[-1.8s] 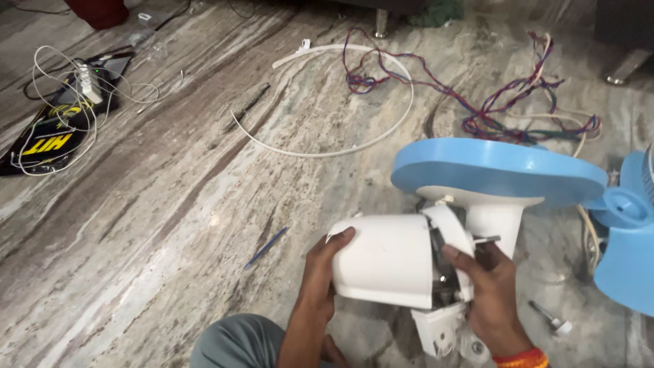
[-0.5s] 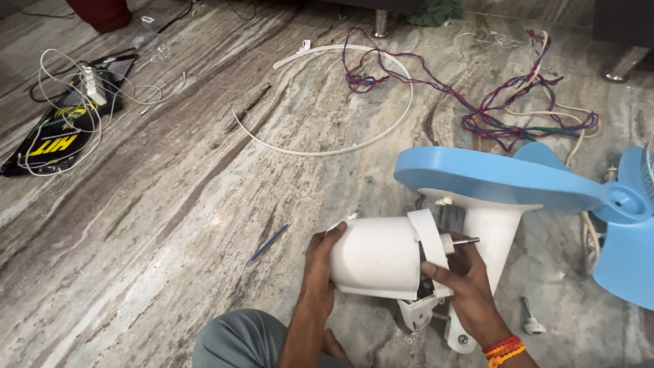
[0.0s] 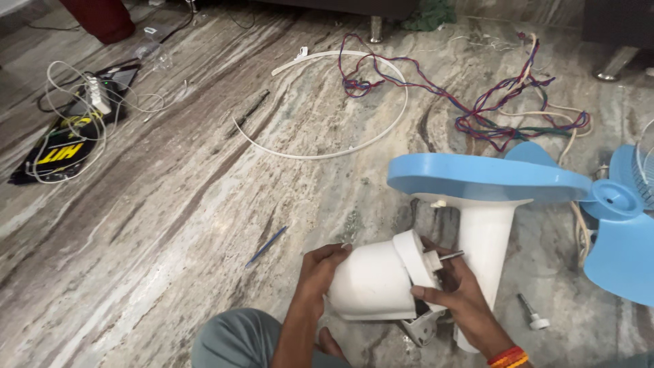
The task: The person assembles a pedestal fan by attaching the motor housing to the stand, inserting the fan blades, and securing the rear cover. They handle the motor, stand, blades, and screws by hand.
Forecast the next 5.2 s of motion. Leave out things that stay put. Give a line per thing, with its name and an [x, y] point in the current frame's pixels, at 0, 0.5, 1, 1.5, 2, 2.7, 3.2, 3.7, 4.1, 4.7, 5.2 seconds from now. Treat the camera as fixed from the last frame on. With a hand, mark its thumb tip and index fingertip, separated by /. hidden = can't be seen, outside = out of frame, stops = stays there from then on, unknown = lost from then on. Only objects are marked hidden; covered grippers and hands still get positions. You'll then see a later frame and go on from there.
white fan motor housing: [382, 280] [399, 294] [431, 298] [442, 299] [511, 327] [506, 325] [444, 283] [454, 282] [457, 278] [453, 278] [440, 274]
fan stand with blue base: [487, 197] [487, 197] [498, 206] [487, 204] [485, 206] [496, 208] [437, 162] [442, 161] [444, 159] stops
left hand: [348, 250]/[349, 250] [355, 262]/[343, 276] [396, 275]/[398, 303] [410, 263]/[419, 291] [435, 251]/[450, 285] [462, 305]/[518, 301] [410, 291]/[426, 265] [434, 293]/[421, 264] [437, 292]/[421, 268] [417, 292]/[458, 279] [406, 285]/[431, 277]
right hand: [415, 291]/[425, 243] [467, 280]/[466, 262] [384, 336]/[414, 276] [433, 330]/[433, 272] [471, 299]/[470, 282] [493, 311]/[499, 301] [471, 264]/[487, 271] [493, 267]/[495, 267] [502, 266]/[505, 269] [490, 260]/[496, 264] [483, 269]/[494, 274]

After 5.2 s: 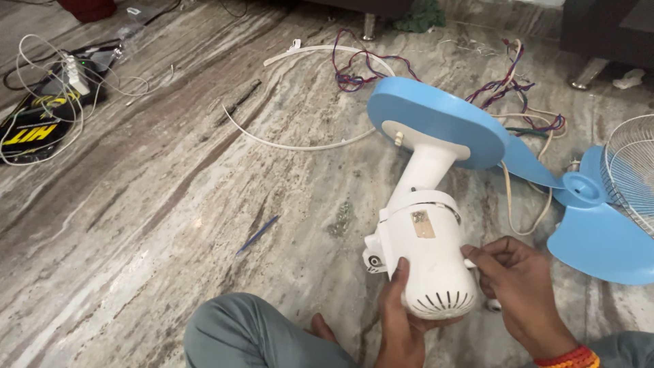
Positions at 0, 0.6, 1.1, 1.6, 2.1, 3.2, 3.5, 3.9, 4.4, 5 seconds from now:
white fan motor housing: [429, 255] [425, 262] [418, 255] [412, 254] [400, 249] [410, 239] [393, 228] [382, 235] stops
fan stand with blue base: [436, 143] [431, 140] [425, 137] [422, 134] [410, 128] [433, 134] [418, 131] [424, 130] [419, 132] [419, 132]
left hand: [398, 264]/[419, 259] [386, 265]/[413, 265] [377, 265]/[417, 259] [370, 265]/[414, 254] [360, 267]/[401, 248] [439, 278]/[375, 246] [430, 257]/[367, 206] [401, 231]/[347, 192] [397, 232]/[350, 190] [395, 237]/[349, 193]
right hand: [469, 249]/[479, 254] [489, 259]/[475, 257] [456, 277]/[456, 262] [462, 249]/[452, 256] [487, 225]/[453, 251] [459, 239]/[453, 235] [433, 242]/[435, 240] [396, 233]/[409, 232] [395, 239]/[409, 236] [394, 241]/[406, 235]

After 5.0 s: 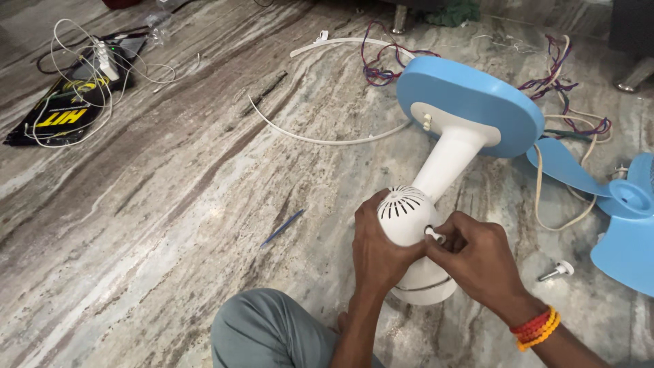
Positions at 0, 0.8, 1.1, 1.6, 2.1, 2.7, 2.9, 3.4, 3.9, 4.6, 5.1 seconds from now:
white fan motor housing: [412, 238] [412, 241] [408, 243] [391, 238] [405, 235] [405, 235] [392, 231] [371, 225] [367, 235] [373, 240] [374, 242]
fan stand with blue base: [464, 129] [464, 129] [464, 129] [470, 133] [468, 129] [470, 131] [469, 132] [472, 133] [470, 133] [470, 139] [474, 138]
left hand: [430, 240]/[382, 191] [431, 241]/[381, 193] [419, 228]/[359, 195] [383, 214]/[335, 208] [411, 225]/[351, 196] [404, 219]/[348, 194] [383, 209]/[335, 198] [341, 201]/[321, 207] [362, 222]/[367, 228] [366, 226]/[373, 234] [365, 228]/[375, 236]
right hand: [429, 244]/[442, 238] [439, 243]/[440, 239] [460, 265]/[471, 241] [403, 284]/[438, 218] [418, 289]/[450, 225] [416, 288]/[447, 224] [411, 282]/[436, 217] [397, 285]/[428, 194] [388, 279]/[411, 199] [386, 289]/[420, 210] [388, 289]/[417, 207]

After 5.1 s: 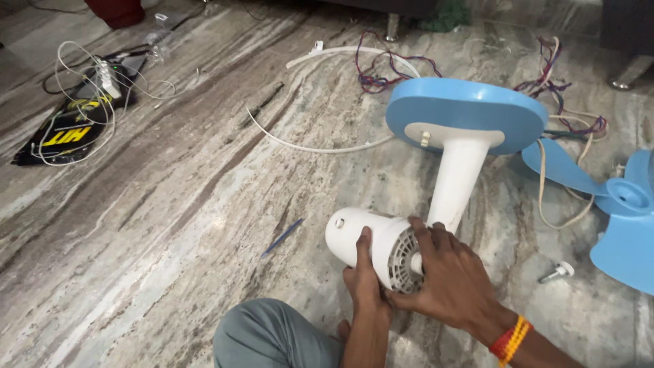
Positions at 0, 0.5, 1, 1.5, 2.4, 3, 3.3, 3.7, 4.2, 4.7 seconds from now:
white fan motor housing: [374, 247] [378, 248] [380, 247] [385, 248] [379, 242] [380, 247] [376, 245] [390, 241] [387, 239] [380, 238]
thin blue screwdriver: [282, 237] [282, 237] [282, 237] [282, 237] [282, 237] [282, 237] [282, 237] [282, 237] [266, 241] [405, 203]
left hand: [365, 233]/[376, 241] [363, 229]/[373, 239] [360, 227]/[375, 234] [362, 228]/[376, 237] [363, 233]/[375, 236] [353, 230]/[374, 223] [349, 237]/[366, 235] [333, 254]/[343, 259] [336, 260]/[340, 269] [361, 230]/[367, 240]
right hand: [389, 293]/[415, 211] [412, 269]/[446, 210] [399, 303]/[433, 218] [402, 302]/[436, 231] [375, 278]/[405, 219] [597, 217]/[513, 216] [429, 213]/[410, 205] [287, 252]/[269, 230] [292, 253]/[290, 250] [402, 211]/[412, 201]

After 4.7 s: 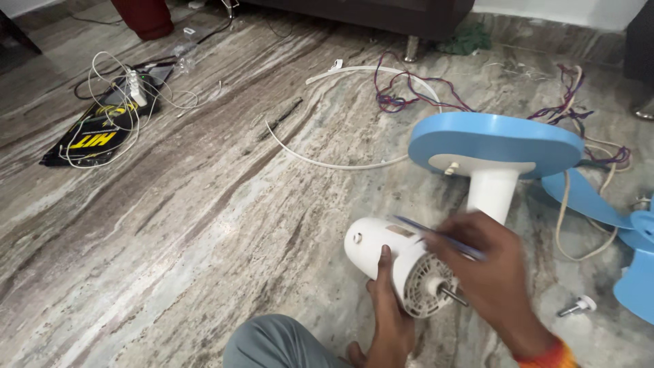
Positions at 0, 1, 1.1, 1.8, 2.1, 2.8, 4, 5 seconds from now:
thin blue screwdriver: [439, 237] [475, 308] [476, 306] [441, 281] [437, 283] [431, 280] stops
left hand: [380, 255]/[384, 263] [405, 251]/[406, 245] [403, 251]/[404, 246] [406, 253]/[403, 246] [408, 253]/[402, 243] [407, 253]/[398, 246] [409, 254]/[391, 255] [409, 254]/[388, 259]
right hand: [430, 241]/[439, 231] [461, 311]/[461, 296] [464, 311]/[463, 296] [444, 280]/[463, 294] [445, 294]/[458, 303] [459, 297]/[444, 280] [445, 287]/[450, 287] [442, 289]/[437, 270]

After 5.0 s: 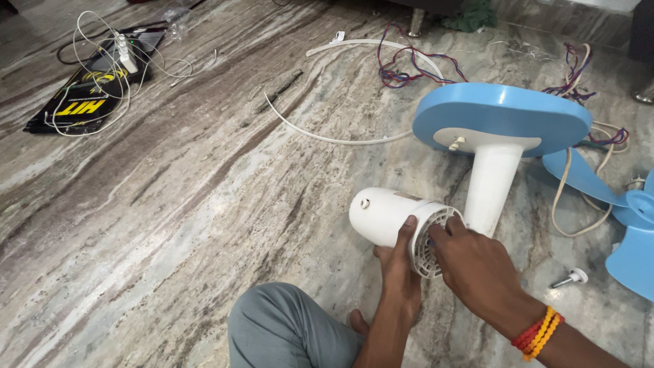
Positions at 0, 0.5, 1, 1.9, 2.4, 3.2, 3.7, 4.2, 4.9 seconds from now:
thin blue screwdriver: [433, 243] [434, 243] [440, 245] [434, 247] [439, 248] [484, 272] [515, 288] [514, 269] [531, 277]
right hand: [441, 255]/[437, 237] [438, 253]/[439, 243] [438, 255]/[444, 250] [434, 257]/[441, 252] [435, 255]/[444, 250] [438, 254]/[439, 248] [442, 256]/[437, 239] [437, 254]/[434, 237] [442, 249]/[442, 238]

